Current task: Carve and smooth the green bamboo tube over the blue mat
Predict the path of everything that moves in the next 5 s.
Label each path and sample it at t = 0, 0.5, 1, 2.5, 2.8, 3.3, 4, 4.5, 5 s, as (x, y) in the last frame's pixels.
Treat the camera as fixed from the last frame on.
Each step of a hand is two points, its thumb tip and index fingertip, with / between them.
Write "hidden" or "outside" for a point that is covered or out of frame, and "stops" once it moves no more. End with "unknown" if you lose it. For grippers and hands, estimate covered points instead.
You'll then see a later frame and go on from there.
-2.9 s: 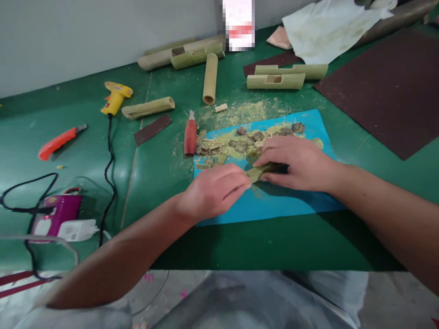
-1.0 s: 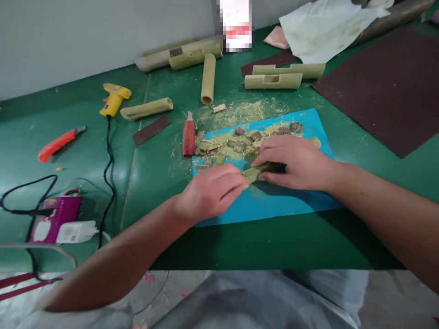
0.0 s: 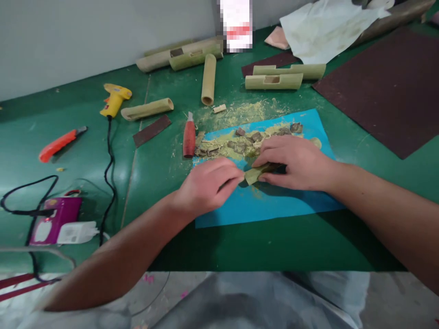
small folded piece of sandpaper: hidden hidden hidden (222, 188) (222, 185) (233, 186) hidden hidden hidden
left hand: (244, 181)/(246, 185) (244, 182)/(246, 185) (244, 181)/(246, 184) (237, 181)/(241, 180) (238, 179)/(239, 181) (233, 184)/(239, 184) (241, 183)/(238, 188) (238, 181)/(234, 191) (241, 181)/(237, 189)
right hand: (259, 177)/(258, 174) (260, 177)/(258, 174) (260, 177)/(258, 174) (273, 158)/(270, 159) (271, 172)/(265, 165) (269, 175)/(268, 173) stops

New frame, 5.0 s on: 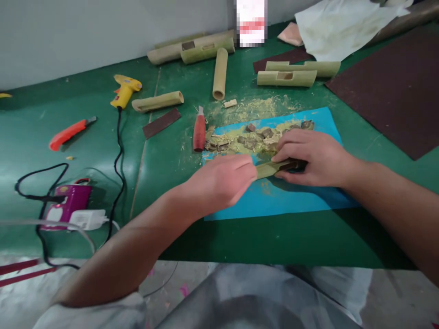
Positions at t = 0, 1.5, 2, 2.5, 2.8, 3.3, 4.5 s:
green bamboo tube with a cut slot: (279, 167) (268, 162) (264, 167) stops
left hand: (251, 176)/(246, 184) (243, 151)/(246, 151) (247, 151)/(250, 151) (254, 156)/(254, 160) stops
right hand: (277, 174)/(278, 169) (278, 172)/(278, 168) (270, 181)/(270, 176) stops

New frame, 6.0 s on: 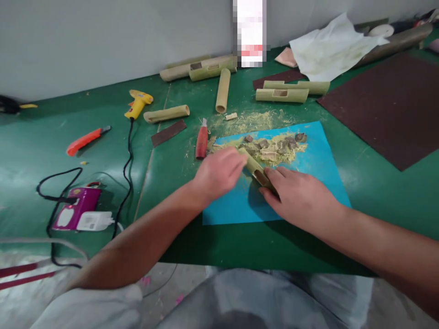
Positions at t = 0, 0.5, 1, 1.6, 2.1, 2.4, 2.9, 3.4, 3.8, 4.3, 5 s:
small folded piece of sandpaper: hidden hidden hidden hidden hidden hidden hidden hidden (229, 158) (233, 168) (228, 155)
left hand: (248, 163)/(248, 165) (247, 163)/(248, 166) (247, 164)/(248, 165) (246, 162)/(246, 165) (247, 165)/(247, 167) (246, 164)/(247, 167) (249, 170)/(249, 173) (246, 165)/(248, 168) (246, 164)/(247, 166) (244, 164)/(246, 166) (237, 157)/(239, 153)

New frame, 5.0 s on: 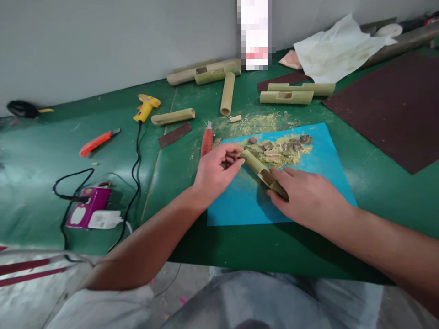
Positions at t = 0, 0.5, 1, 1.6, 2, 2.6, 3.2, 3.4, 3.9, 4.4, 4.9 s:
small folded piece of sandpaper: (233, 157) (230, 158) (231, 158) (240, 172) (231, 158) (242, 173) (233, 163) (234, 159) (230, 160) (229, 158) (232, 163)
left hand: (241, 159)/(243, 154) (240, 157)/(240, 156) (246, 158)/(246, 163) (247, 159)/(245, 167) (246, 160)/(245, 167) (249, 162)/(247, 169) (244, 158)/(244, 164) (242, 156)/(244, 158) (236, 153)/(242, 155) (237, 153)/(242, 153) (243, 159)/(245, 161)

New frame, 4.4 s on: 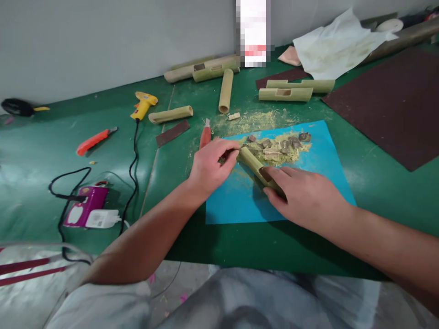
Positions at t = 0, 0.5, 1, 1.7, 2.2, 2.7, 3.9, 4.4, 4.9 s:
small folded piece of sandpaper: (227, 156) (231, 161) (232, 162) (230, 158) (231, 159) (235, 164) (243, 178) stops
left hand: (235, 151)/(240, 151) (242, 157)/(244, 159) (244, 157)/(245, 162) (245, 157)/(245, 162) (244, 157)/(245, 161) (244, 157)/(244, 161) (250, 164)/(249, 169) (252, 167)/(252, 171) (252, 166)/(253, 170)

